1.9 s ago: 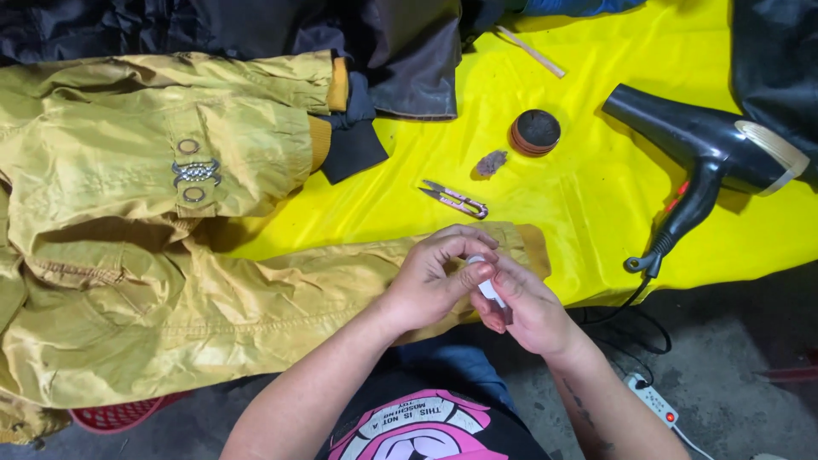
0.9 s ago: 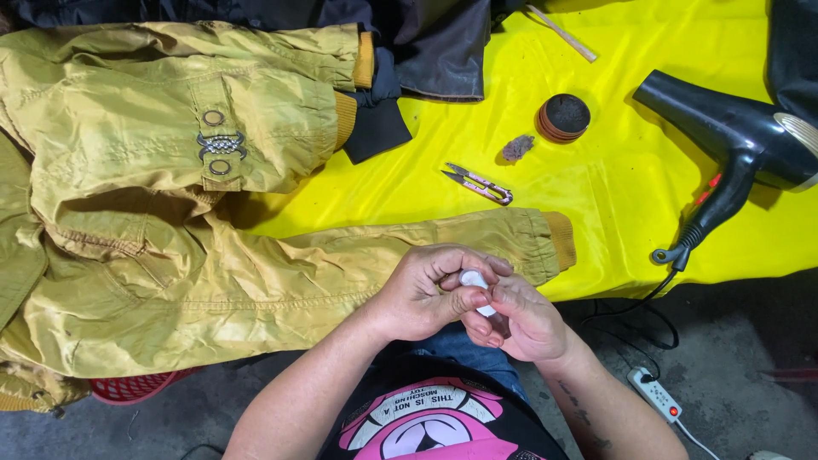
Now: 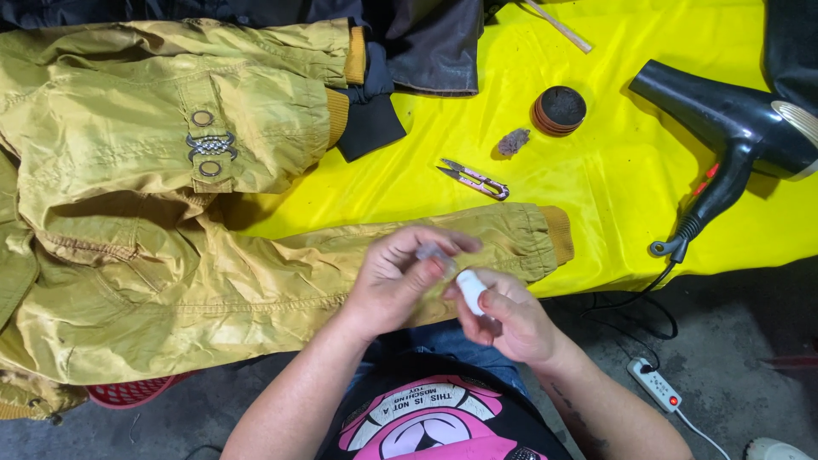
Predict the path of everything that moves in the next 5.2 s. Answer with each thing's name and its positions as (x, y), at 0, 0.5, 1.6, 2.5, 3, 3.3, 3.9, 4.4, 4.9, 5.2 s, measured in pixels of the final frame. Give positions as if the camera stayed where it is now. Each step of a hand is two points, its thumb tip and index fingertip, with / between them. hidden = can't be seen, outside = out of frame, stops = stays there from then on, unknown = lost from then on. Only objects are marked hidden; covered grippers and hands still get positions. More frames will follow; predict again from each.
small clear spray bottle with white nozzle: (476, 300) (576, 255) (581, 278) (582, 278) (581, 276) (579, 278) (502, 280) (387, 290) (231, 305) (186, 321)
small clear plastic cap: (435, 258) (490, 312) (483, 317) (433, 349) (435, 350) (427, 352) (286, 353) (182, 382) (62, 458) outside
left hand: (444, 265)/(460, 254) (507, 330)/(495, 310) (497, 329)/(487, 309) (455, 355)/(443, 337) (458, 356)/(445, 338) (451, 357)/(438, 340) (313, 344)/(303, 332) (212, 366)/(206, 355) (91, 432)/(93, 420) outside
right hand: (481, 291)/(457, 299) (543, 253)/(560, 244) (584, 277)/(563, 241) (560, 278)/(562, 253) (562, 275)/(566, 253) (555, 279)/(563, 250) (489, 278)/(482, 261) (378, 286)/(361, 280) (220, 314)/(188, 301) (188, 327)/(158, 321)

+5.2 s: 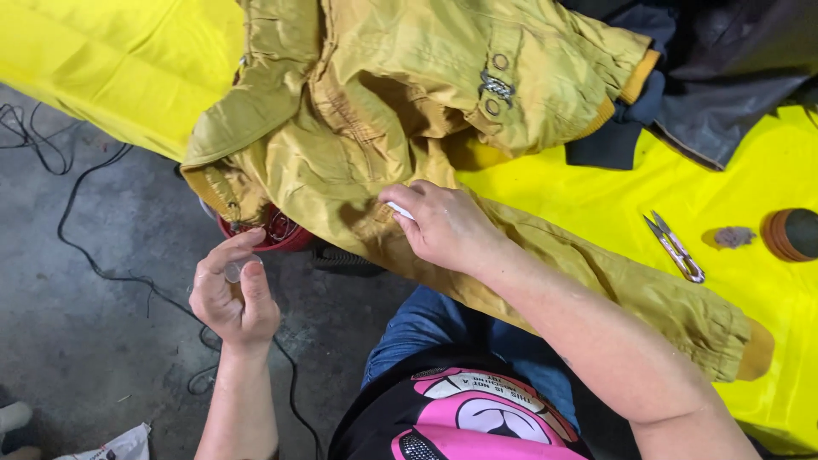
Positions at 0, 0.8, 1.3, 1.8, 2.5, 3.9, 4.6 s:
small clear spray bottle with white nozzle: (403, 212) (437, 270) (752, 231) outside outside stops
small clear plastic cap: (238, 270) (422, 257) (758, 215) outside outside stops
small purple-gray wad: (732, 236) (732, 236) (732, 236) (732, 236) (732, 236) (630, 321) hidden
left hand: (251, 261)/(251, 251) (426, 266)/(410, 253) (444, 249)/(446, 239) (420, 222)/(421, 221) (437, 231)/(433, 229) (601, 329)/(603, 311) (601, 332)/(604, 314)
right hand: (397, 217)/(381, 199) (426, 286)/(403, 242) (717, 231)/(751, 205) (809, 117)/outside outside (634, 327)/(629, 320) (668, 342)/(664, 339)

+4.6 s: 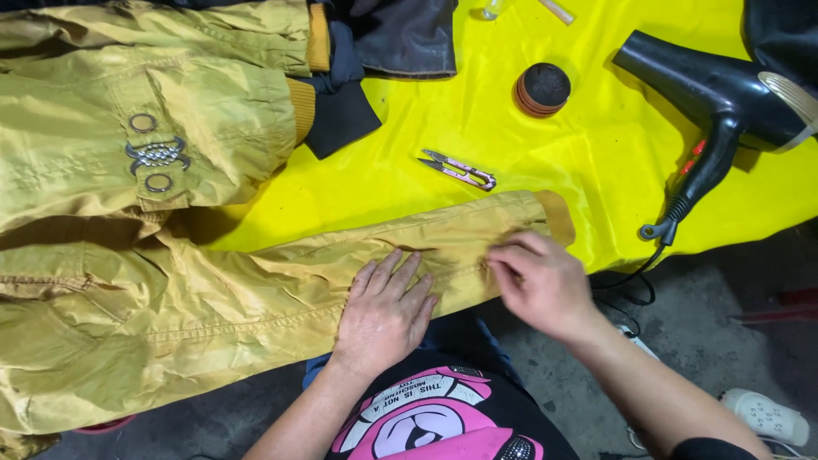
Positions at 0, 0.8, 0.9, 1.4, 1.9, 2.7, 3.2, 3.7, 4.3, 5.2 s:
left hand: (436, 297)/(431, 278) (435, 298)/(429, 281) (434, 296)/(431, 279) (435, 296)/(430, 279) (436, 298)/(430, 280) (425, 293)/(426, 278) (361, 301)/(354, 264) (360, 303)/(354, 263) stops
right hand: (494, 262)/(489, 261) (494, 265)/(489, 261) (497, 259)/(493, 259) (490, 243)/(483, 237) (487, 250)/(483, 249) (487, 267)/(483, 262) (420, 291)/(417, 290) (406, 285)/(404, 285) (437, 278)/(434, 277) (378, 301)/(370, 297)

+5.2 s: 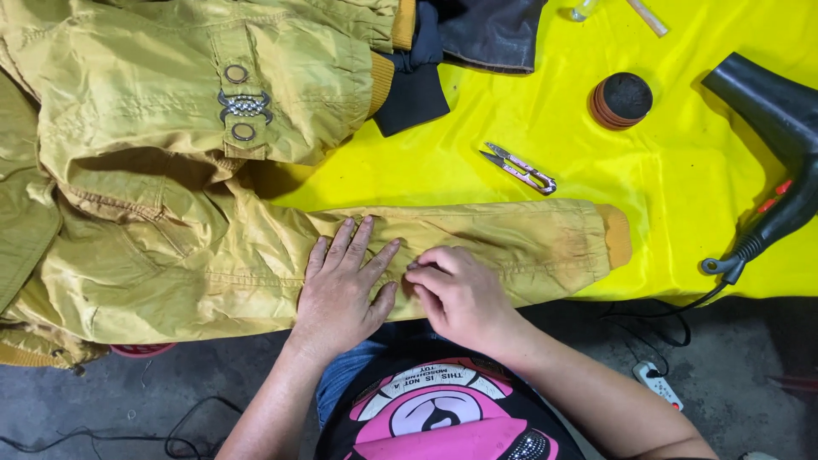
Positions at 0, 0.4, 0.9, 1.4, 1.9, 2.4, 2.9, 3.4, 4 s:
small purple-gray wad: hidden hidden (509, 271) (535, 276) (551, 277) (561, 272) (522, 272) hidden hidden
right hand: (417, 285)/(410, 280) (476, 257)/(466, 252) (494, 259)/(491, 257) (521, 263)/(521, 262) (543, 268)/(541, 270) (553, 269)/(550, 266) (513, 265)/(506, 263) (482, 267)/(475, 261) (471, 273)/(470, 264)

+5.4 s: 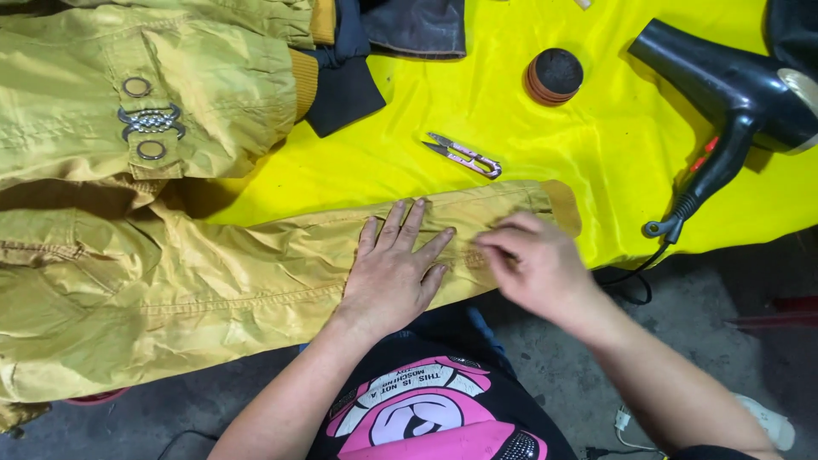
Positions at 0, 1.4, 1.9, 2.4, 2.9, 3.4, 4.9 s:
right hand: (482, 246)/(474, 246) (456, 257)/(446, 248) (464, 259)/(456, 255) (465, 244)/(456, 241) (487, 233)/(481, 229) (483, 247)/(474, 244) (459, 251)/(453, 252)

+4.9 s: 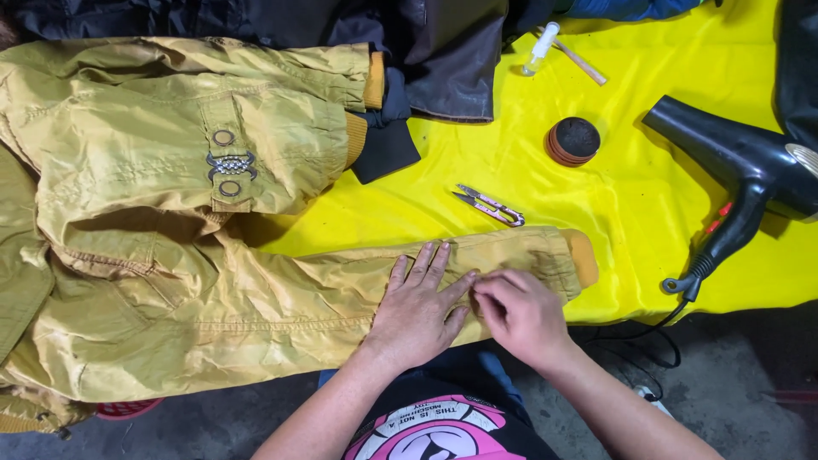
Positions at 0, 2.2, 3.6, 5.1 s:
small purple-gray wad: hidden (518, 294) (449, 309) hidden
left hand: (465, 310)/(473, 275) outside/(590, 449) (390, 321)/(387, 287) (390, 321)/(386, 285)
right hand: (480, 293)/(475, 294) (503, 284)/(501, 284) (435, 303)/(433, 302) (406, 316)/(406, 310)

